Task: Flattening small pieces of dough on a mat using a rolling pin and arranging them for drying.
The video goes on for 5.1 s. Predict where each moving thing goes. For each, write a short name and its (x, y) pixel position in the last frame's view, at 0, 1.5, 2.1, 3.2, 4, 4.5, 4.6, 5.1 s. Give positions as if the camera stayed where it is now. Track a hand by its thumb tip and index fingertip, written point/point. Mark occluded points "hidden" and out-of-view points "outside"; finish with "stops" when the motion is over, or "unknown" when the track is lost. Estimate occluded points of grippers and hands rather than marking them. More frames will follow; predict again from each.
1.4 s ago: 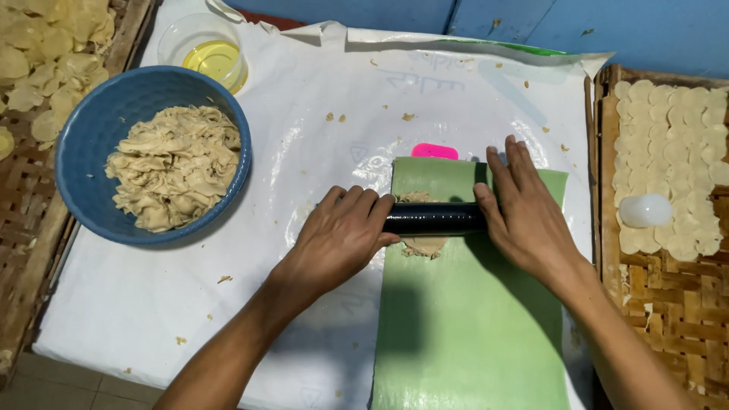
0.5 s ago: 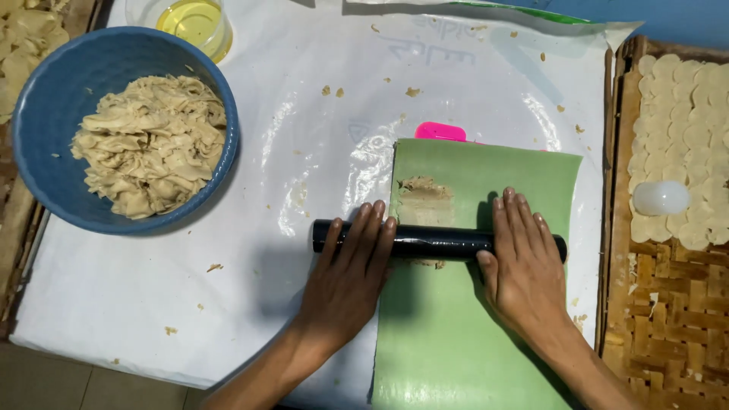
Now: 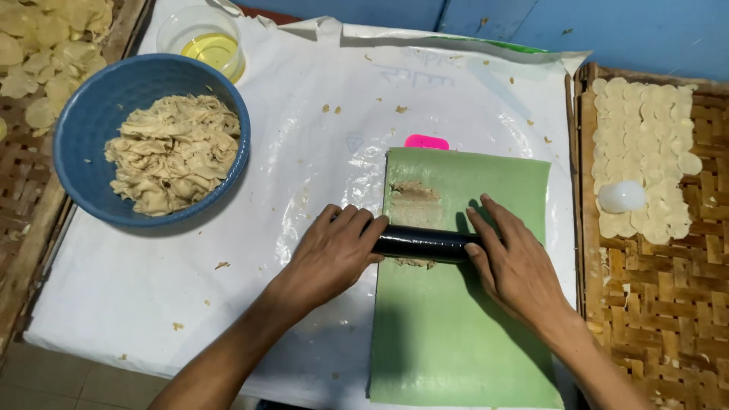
black rolling pin: (424, 244) (435, 217) (428, 238) stops
left hand: (381, 257)/(384, 221) (400, 200)/(376, 159) (383, 221)/(382, 216) (403, 214)/(410, 212) (398, 222)/(411, 214) (384, 214)/(387, 210) (389, 212)/(390, 210) (401, 214)/(411, 210)
right hand: (468, 242)/(468, 208) (462, 187)/(470, 149) (456, 243)/(467, 200) (455, 240)/(464, 205) (455, 243)/(463, 209) (453, 243)/(462, 210) (453, 243)/(462, 210) (459, 240)/(462, 211)

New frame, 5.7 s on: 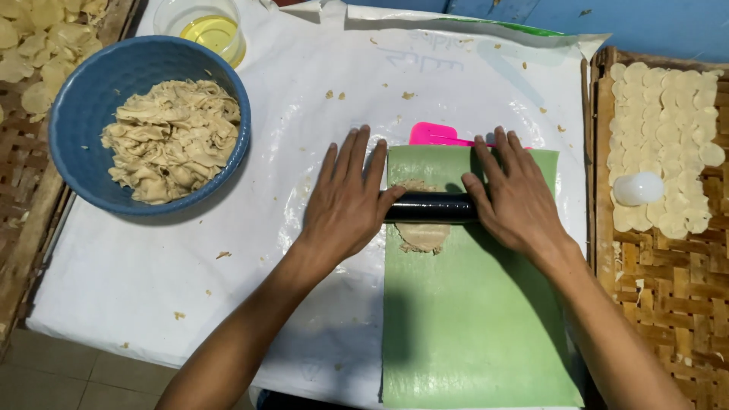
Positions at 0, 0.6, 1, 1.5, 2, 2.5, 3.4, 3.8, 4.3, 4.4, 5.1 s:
black rolling pin: (433, 206) (429, 232) (429, 247) (435, 298) (442, 238) (433, 270) (430, 306) (427, 298) (421, 229) (424, 217) (430, 221)
flattened dough piece: (421, 228) (421, 228) (421, 228) (421, 228) (421, 228) (421, 228) (421, 228) (406, 250) (415, 245) stops
left hand: (402, 185)/(382, 142) (395, 248)/(383, 208) (404, 275)/(386, 211) (387, 310)/(380, 273) (412, 237)/(388, 189) (401, 301)/(383, 245) (375, 314)/(376, 283) (381, 313)/(378, 276) (382, 243)/(374, 203) (381, 225)/(377, 193) (397, 226)/(373, 181)
right hand: (465, 176)/(477, 142) (480, 217)/(486, 186) (474, 232)/(481, 192) (473, 328)/(478, 286) (479, 204)/(486, 168) (481, 270)/(498, 224) (439, 191)/(431, 152) (417, 226)/(413, 212) (460, 216)/(465, 197) (452, 197)/(457, 181) (455, 193)/(458, 151)

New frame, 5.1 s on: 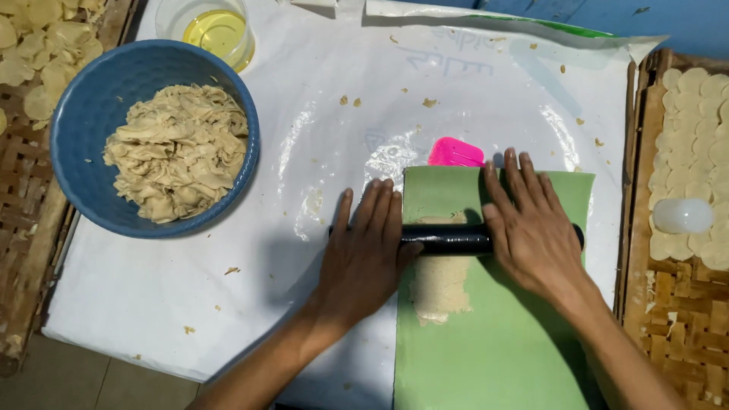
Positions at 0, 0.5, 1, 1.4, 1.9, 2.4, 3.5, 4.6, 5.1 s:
black rolling pin: (456, 239) (457, 256) (455, 214) (455, 264) (462, 222) (465, 196) (456, 240) (453, 216) (457, 210)
pink plastic spatula: (467, 157) (467, 157) (467, 157) (467, 157) (467, 157) (467, 157) (467, 157) (467, 157) (494, 171)
left hand: (420, 244)/(396, 195) (418, 289)/(398, 231) (424, 187)/(391, 135) (411, 299)/(394, 244) (409, 229)/(408, 200) (423, 167)/(404, 123) (397, 248)/(404, 219) (431, 196)/(398, 142) (432, 174)/(402, 124)
right hand: (485, 209)/(491, 160) (486, 265)/(505, 214) (485, 165)/(502, 121) (476, 286)/(503, 229) (485, 221)/(489, 183) (486, 150)/(489, 112) (509, 211)/(518, 190) (484, 190)/(491, 149) (489, 177)/(495, 175)

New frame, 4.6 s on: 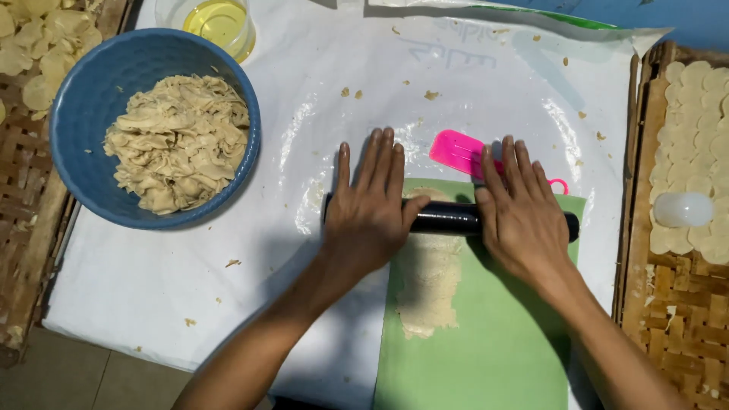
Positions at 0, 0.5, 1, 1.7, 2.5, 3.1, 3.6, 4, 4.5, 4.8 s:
black rolling pin: (451, 218) (455, 211) (452, 211) (450, 187) (450, 168) (451, 154) (440, 127) (439, 123) stops
pink plastic spatula: (487, 164) (491, 172) (498, 145) stops
small dough scrap: hidden hidden hidden hidden hidden hidden (431, 135) (429, 131) (417, 136) (425, 181)
left hand: (429, 198)/(396, 144) (430, 175)/(400, 126) (432, 190)/(405, 136) (436, 154)/(402, 104) (426, 112)/(398, 70) (411, 136)/(387, 130) (388, 83)/(366, 138) (383, 76)/(369, 127) stops
right hand: (481, 191)/(489, 151) (488, 179)/(494, 176) (491, 184)/(501, 165) (498, 136)/(509, 96) (498, 99)/(519, 64) (501, 113)/(487, 110) (460, 141)/(462, 113) (454, 139)/(453, 129) (431, 145)/(431, 124) (438, 185)/(438, 163)

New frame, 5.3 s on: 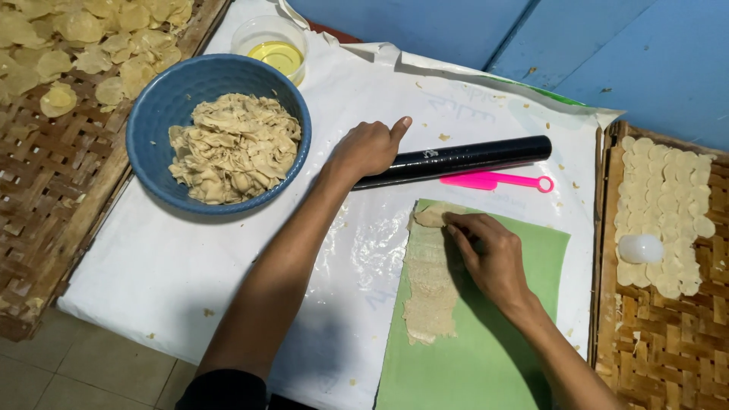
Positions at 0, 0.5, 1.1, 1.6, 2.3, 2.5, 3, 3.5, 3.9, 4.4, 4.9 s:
black rolling pin: (447, 161) (449, 165) (444, 212) (452, 256) (454, 216) (460, 218) (460, 217) (460, 258) (470, 260) (469, 247) (466, 261)
left hand: (402, 120)/(386, 160) (410, 203)/(395, 184) (418, 235)/(414, 168) (401, 282)/(402, 241) (428, 203)/(410, 165) (436, 210)/(412, 161) (438, 201)/(412, 159) (390, 252)/(406, 226) (416, 271)/(413, 228) (436, 259)/(411, 201) (426, 274)/(410, 222)
right hand: (449, 227)/(446, 218) (471, 230)/(468, 205) (488, 199)/(494, 166) (485, 293)/(490, 260) (485, 193)/(489, 163) (485, 205)/(498, 168) (486, 198)/(495, 167) (481, 282)/(496, 243) (488, 272)/(502, 230) (485, 256)/(502, 213) (473, 273)/(490, 232)

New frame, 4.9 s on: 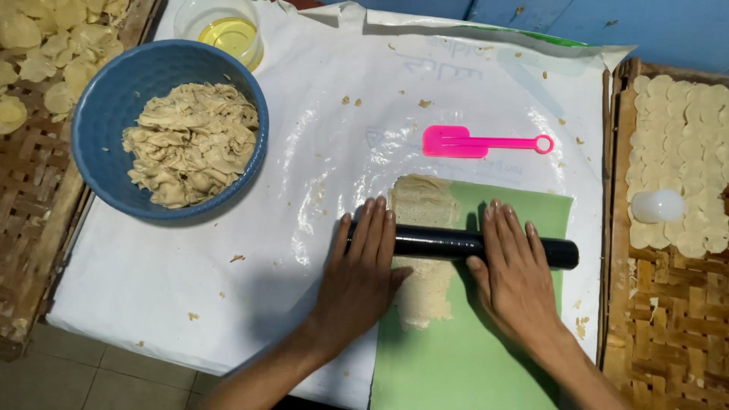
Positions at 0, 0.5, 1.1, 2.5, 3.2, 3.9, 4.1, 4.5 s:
black rolling pin: (458, 245) (452, 193) (469, 207) (460, 167) (450, 135) (449, 141) (450, 141) (452, 147)
left hand: (414, 262)/(393, 209) (417, 147)/(396, 107) (405, 230)/(396, 189) (424, 122)/(396, 88) (383, 112)/(377, 123) (379, 114)/(379, 139) stops
right hand: (468, 255)/(485, 209) (481, 136)/(492, 107) (478, 208)/(483, 176) (483, 109)/(492, 83) (496, 123)/(485, 112) (454, 148)/(451, 139) (444, 152)/(439, 136) (430, 162)/(434, 137)

